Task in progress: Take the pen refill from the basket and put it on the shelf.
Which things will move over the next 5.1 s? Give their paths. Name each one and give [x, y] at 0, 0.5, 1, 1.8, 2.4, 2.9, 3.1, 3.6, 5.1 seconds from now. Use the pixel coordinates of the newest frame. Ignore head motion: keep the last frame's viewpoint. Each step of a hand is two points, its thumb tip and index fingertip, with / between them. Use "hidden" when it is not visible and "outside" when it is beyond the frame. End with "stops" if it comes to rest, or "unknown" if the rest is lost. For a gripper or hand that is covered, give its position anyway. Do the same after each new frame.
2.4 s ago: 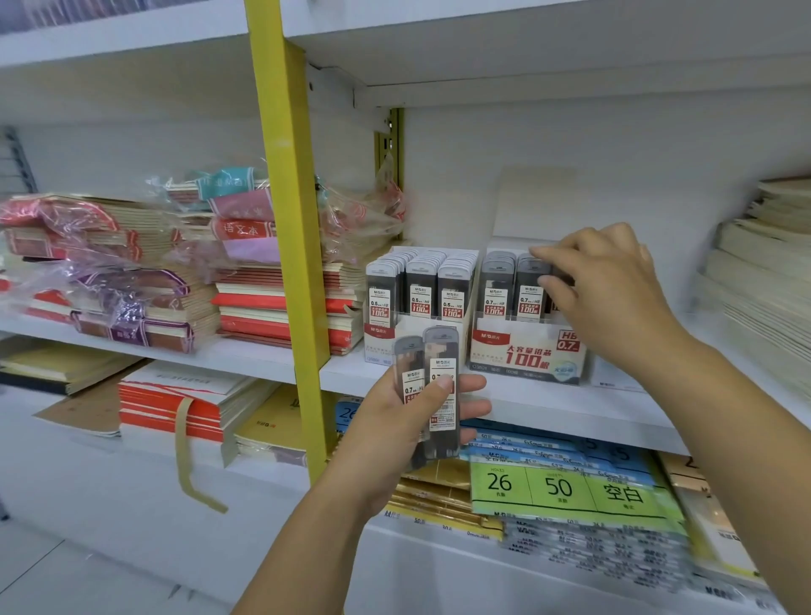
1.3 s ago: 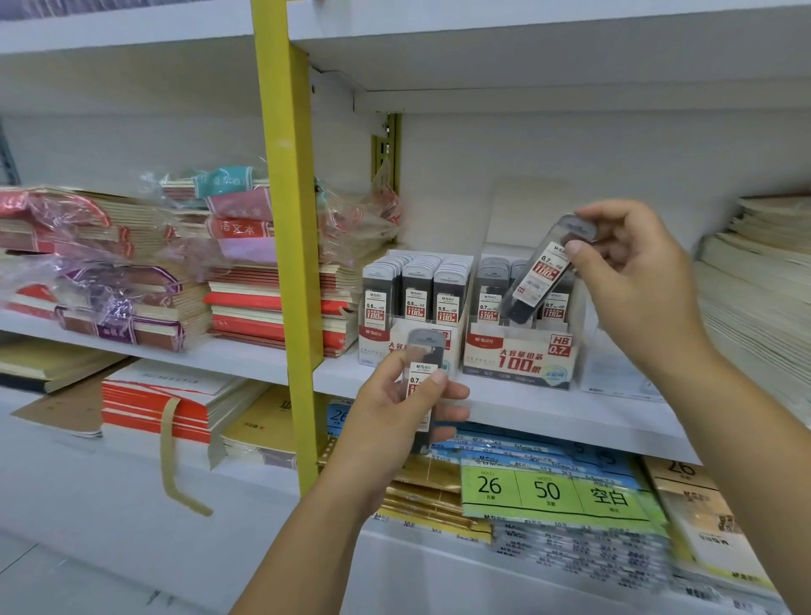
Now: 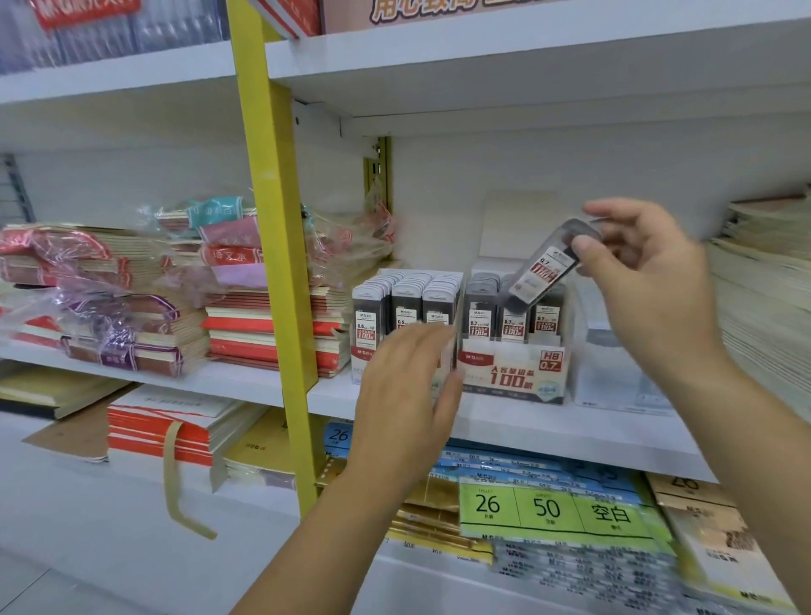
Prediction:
dark refill case: [547, 269] [516, 306] stops
dark refill case: hidden hidden hidden outside outside outside outside [542, 484] [559, 271]
dark refill case: hidden hidden hidden hidden hidden hidden hidden [519, 545] [450, 326]
dark refill case: hidden hidden hidden hidden hidden outside outside [468, 525] [423, 356]
dark refill case: hidden hidden hidden outside outside outside outside [428, 507] [385, 350]
left hand: [458, 364]/[453, 330] [477, 394]/[466, 341] [440, 540]/[452, 510] outside outside outside outside [501, 584]/[496, 536] [449, 376]/[443, 351]
right hand: [575, 236]/[583, 205] [518, 273]/[510, 262] [547, 446]/[528, 441] outside outside outside outside [521, 514]/[528, 468] [565, 258]/[565, 221]

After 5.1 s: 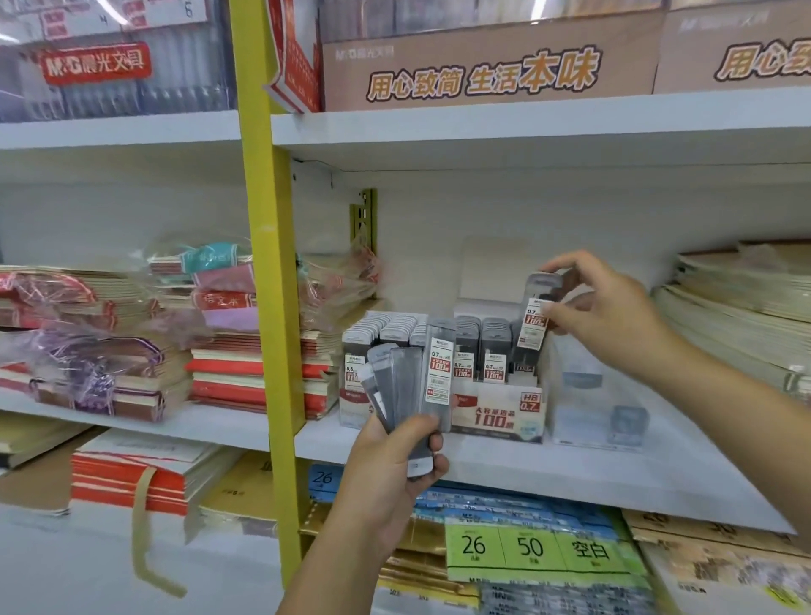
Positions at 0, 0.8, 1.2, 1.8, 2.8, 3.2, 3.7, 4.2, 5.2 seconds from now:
dark refill case: [438, 372] [478, 370] [529, 345] [522, 358] stops
dark refill case: [412, 399] [445, 406] [450, 408] [461, 412] [479, 451] [403, 335] [387, 348] [383, 365] [381, 357]
dark refill case: [389, 387] [423, 391] [422, 387] [419, 396] [388, 403] [325, 420] [299, 423] [321, 416] [377, 417]
dark refill case: [375, 393] [410, 391] [407, 395] hidden [406, 395] [377, 399] [340, 406] [300, 413] [330, 420]
left hand: [436, 418]/[431, 394] [484, 421]/[475, 404] [460, 419]/[467, 406] [464, 423]/[469, 406] [433, 414]/[428, 411] [340, 417]/[349, 411] [316, 415]/[311, 401] [331, 414]/[331, 395] [349, 423]/[352, 403]
right hand: [540, 307]/[539, 276] [480, 339]/[477, 318] [532, 323]/[535, 315] [498, 347]/[485, 330] [481, 455]/[433, 385] [413, 327]/[416, 302] [386, 332]/[380, 309] [378, 344]/[369, 315] [396, 391]/[396, 361]

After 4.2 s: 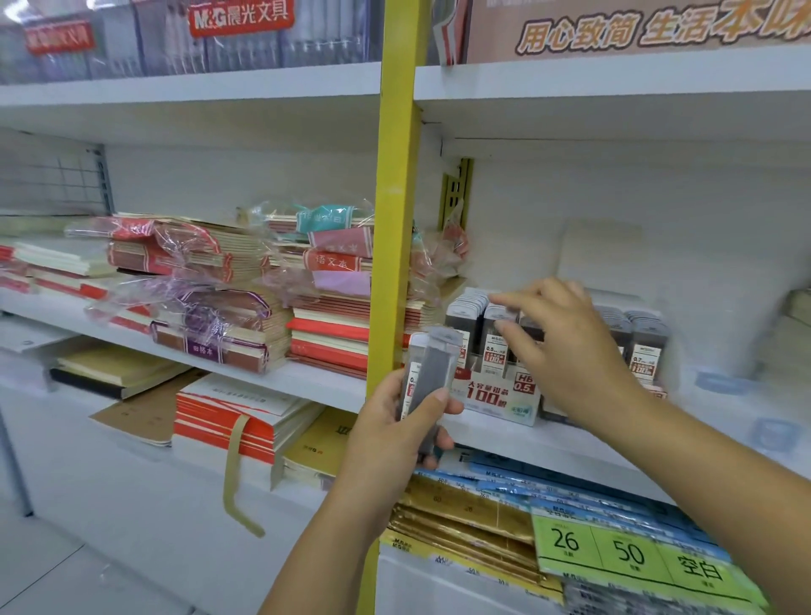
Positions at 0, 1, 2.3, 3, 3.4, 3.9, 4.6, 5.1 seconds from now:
dark refill case: [433, 387] [492, 395] [504, 319] hidden hidden hidden hidden hidden
dark refill case: [413, 380] [442, 391] [490, 391] [495, 338] stops
left hand: [444, 386]/[444, 366] [462, 397]/[464, 377] [496, 389]/[521, 385] [481, 413]/[444, 349] [470, 444]/[464, 400] outside outside outside
right hand: [495, 320]/[485, 289] [513, 370]/[515, 339] [511, 348]/[498, 314] [494, 313]/[483, 287] [542, 344]/[535, 335] outside outside outside

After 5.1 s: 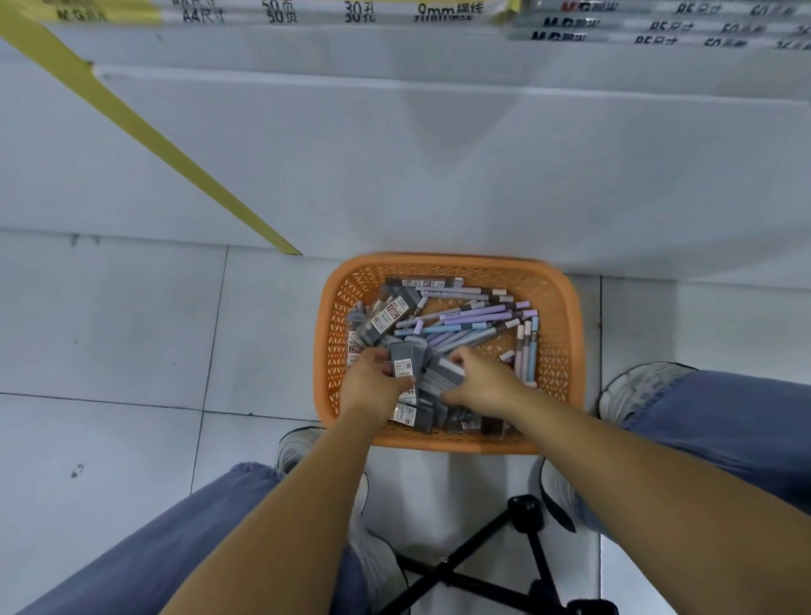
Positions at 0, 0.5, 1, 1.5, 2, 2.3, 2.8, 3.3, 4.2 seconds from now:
dark refill case: hidden [506, 308] [536, 174] hidden hidden hidden hidden hidden hidden
dark refill case: hidden [461, 326] [427, 176] hidden hidden hidden hidden hidden hidden
left hand: [411, 375]/[390, 355] [407, 331]/[409, 316] [439, 167]/[496, 196] unknown
right hand: [436, 395]/[446, 359] [485, 342]/[487, 314] [444, 276]/[458, 197] unknown

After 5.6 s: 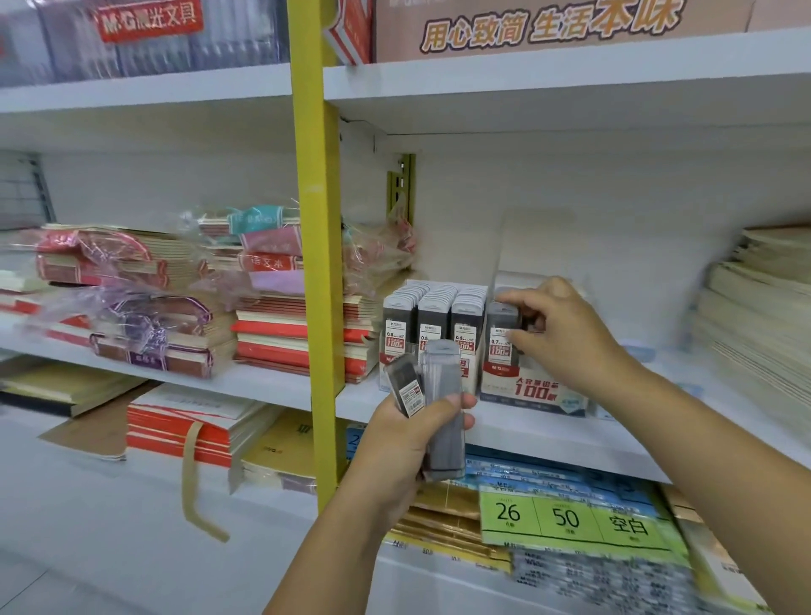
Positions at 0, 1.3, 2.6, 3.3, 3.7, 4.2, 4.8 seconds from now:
dark refill case: [444, 406] [523, 400] [543, 330] stops
dark refill case: hidden [462, 426] [506, 423] [525, 402] [516, 301] [502, 334] [504, 335]
dark refill case: hidden [434, 406] [474, 444] [455, 428] [445, 424] [444, 417] [524, 404]
dark refill case: hidden hidden [452, 420] [441, 409] [424, 395] [418, 394] [453, 440]
left hand: [464, 398]/[469, 391] [494, 430]/[479, 410] [505, 417]/[517, 403] [486, 427]/[494, 410] [461, 402]/[472, 390] [453, 395]/[458, 380] [497, 441]/[503, 419]
right hand: [503, 328]/[490, 292] [538, 381]/[549, 356] [513, 379]/[506, 359] [550, 369]/[549, 349] [527, 276]/[527, 254] [509, 322]/[502, 298] [554, 368]/[547, 348]

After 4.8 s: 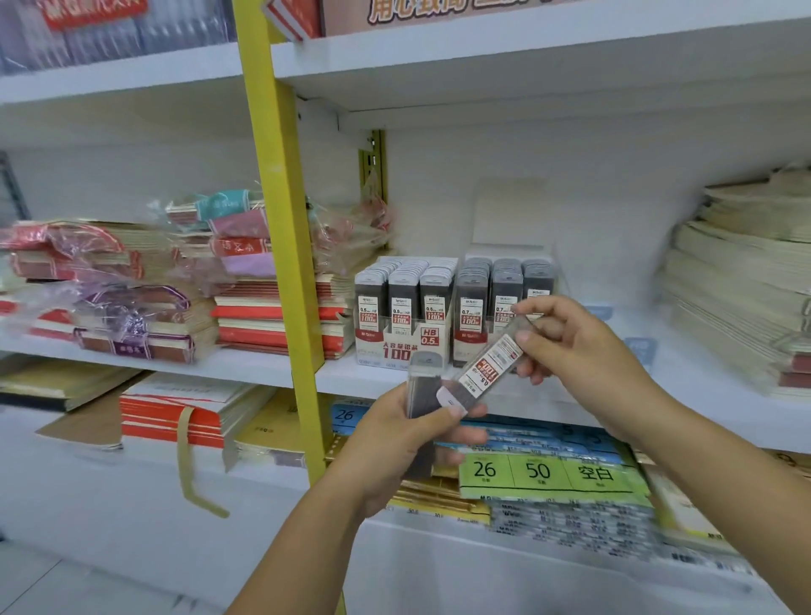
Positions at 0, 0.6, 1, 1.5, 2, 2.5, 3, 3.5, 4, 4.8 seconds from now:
dark refill case: [488, 365] [477, 387] [423, 248] [398, 303] [395, 305] [395, 305] [395, 305] [395, 305] hidden hidden
dark refill case: [423, 403] [396, 384] [358, 381] [354, 379] [426, 369] [432, 380] [511, 283] [500, 297] hidden hidden
left hand: [463, 401]/[469, 381] [418, 366]/[435, 377] [365, 356]/[373, 351] [364, 366]/[371, 349] [400, 385]/[426, 390] [427, 411]/[425, 397] [472, 384]/[467, 335] [458, 410]/[460, 369] outside outside
right hand: [515, 330]/[507, 311] [478, 392]/[462, 330] [425, 244]/[437, 203] [402, 288]/[401, 260] [441, 350]/[433, 337] [457, 361]/[459, 337] [521, 263]/[521, 240] [526, 289]/[511, 267] outside outside

